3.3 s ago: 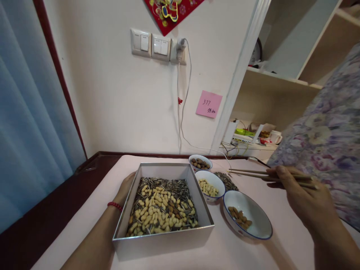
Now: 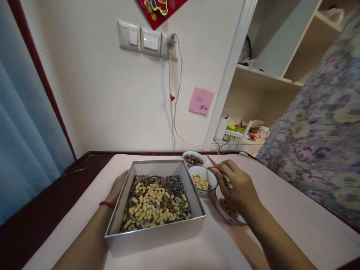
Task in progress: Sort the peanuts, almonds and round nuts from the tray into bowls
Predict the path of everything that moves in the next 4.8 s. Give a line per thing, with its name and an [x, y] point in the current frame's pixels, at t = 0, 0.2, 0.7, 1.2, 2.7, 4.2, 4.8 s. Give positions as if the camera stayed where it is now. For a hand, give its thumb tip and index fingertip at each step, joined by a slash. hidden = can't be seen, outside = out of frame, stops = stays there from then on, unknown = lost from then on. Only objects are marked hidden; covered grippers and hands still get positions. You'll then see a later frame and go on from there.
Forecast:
pair of wooden chopsticks: [219, 171] [208, 176] [199, 188] [187, 186] [237, 167] [185, 185] [182, 188]
right hand: [215, 171]/[211, 171] [207, 180]/[201, 175] [197, 183]/[194, 192] [185, 180]/[190, 191] [237, 166]/[233, 167] [180, 182]/[182, 191] [179, 183]/[183, 194]

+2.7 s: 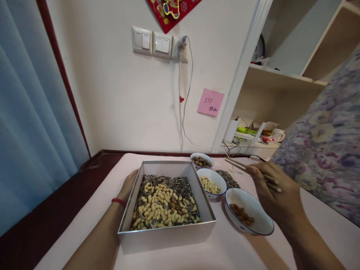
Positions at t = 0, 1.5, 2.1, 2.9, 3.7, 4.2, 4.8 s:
pair of wooden chopsticks: [250, 171] [195, 186] [192, 189] [264, 174] [196, 182] [189, 184] [189, 184]
right hand: [250, 169]/[246, 170] [190, 183]/[192, 193] [189, 184]/[192, 195] [273, 168]/[262, 171] [198, 176]/[198, 186] [188, 177]/[190, 187] [190, 176]/[192, 188]

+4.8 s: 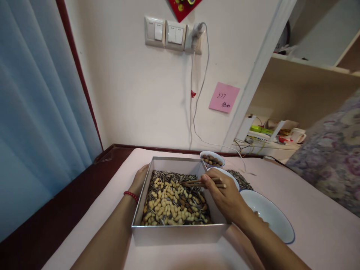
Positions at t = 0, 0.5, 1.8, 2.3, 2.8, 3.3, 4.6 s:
pair of wooden chopsticks: [202, 183] [274, 175] [209, 181] [201, 182] [294, 181] [287, 182] [219, 188]
right hand: [203, 175]/[205, 187] [285, 170]/[270, 171] [213, 175]/[211, 185] [204, 175]/[204, 185] [313, 181]/[297, 181] [302, 179]/[288, 179] [220, 184]/[220, 197]

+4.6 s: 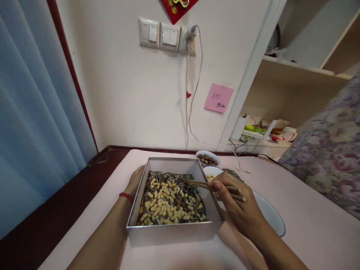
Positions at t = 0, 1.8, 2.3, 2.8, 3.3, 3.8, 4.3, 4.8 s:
pair of wooden chopsticks: [213, 187] [276, 179] [202, 177] [197, 176] [202, 176] [200, 175] [235, 176] [276, 178]
right hand: [214, 182]/[214, 195] [292, 175]/[278, 176] [206, 171]/[205, 180] [198, 169]/[198, 178] [203, 169]/[203, 180] [201, 168]/[200, 177] [240, 173]/[232, 178] [285, 173]/[274, 176]

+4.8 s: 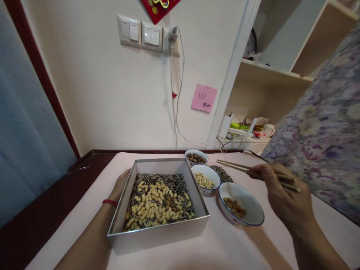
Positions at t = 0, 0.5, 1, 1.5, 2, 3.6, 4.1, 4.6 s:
pair of wooden chopsticks: [253, 172] [185, 175] [186, 176] [253, 171] [232, 172] [254, 171] [241, 171] [192, 178]
right hand: [260, 167]/[252, 170] [187, 168]/[188, 176] [185, 169]/[187, 178] [261, 169]/[252, 171] [241, 168]/[232, 171] [262, 168]/[251, 170] [249, 170]/[240, 170] [191, 173]/[192, 183]

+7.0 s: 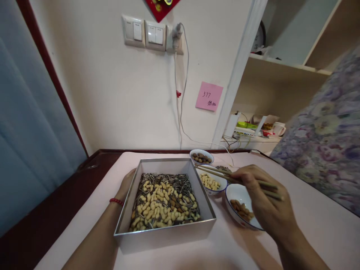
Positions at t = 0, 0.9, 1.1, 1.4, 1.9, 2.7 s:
pair of wooden chopsticks: [235, 178] [193, 175] [199, 177] [259, 173] [255, 174] [192, 174]
right hand: [243, 175]/[233, 179] [191, 168]/[195, 178] [200, 172]/[200, 181] [264, 172]/[252, 174] [267, 170]/[255, 170] [188, 168]/[191, 177]

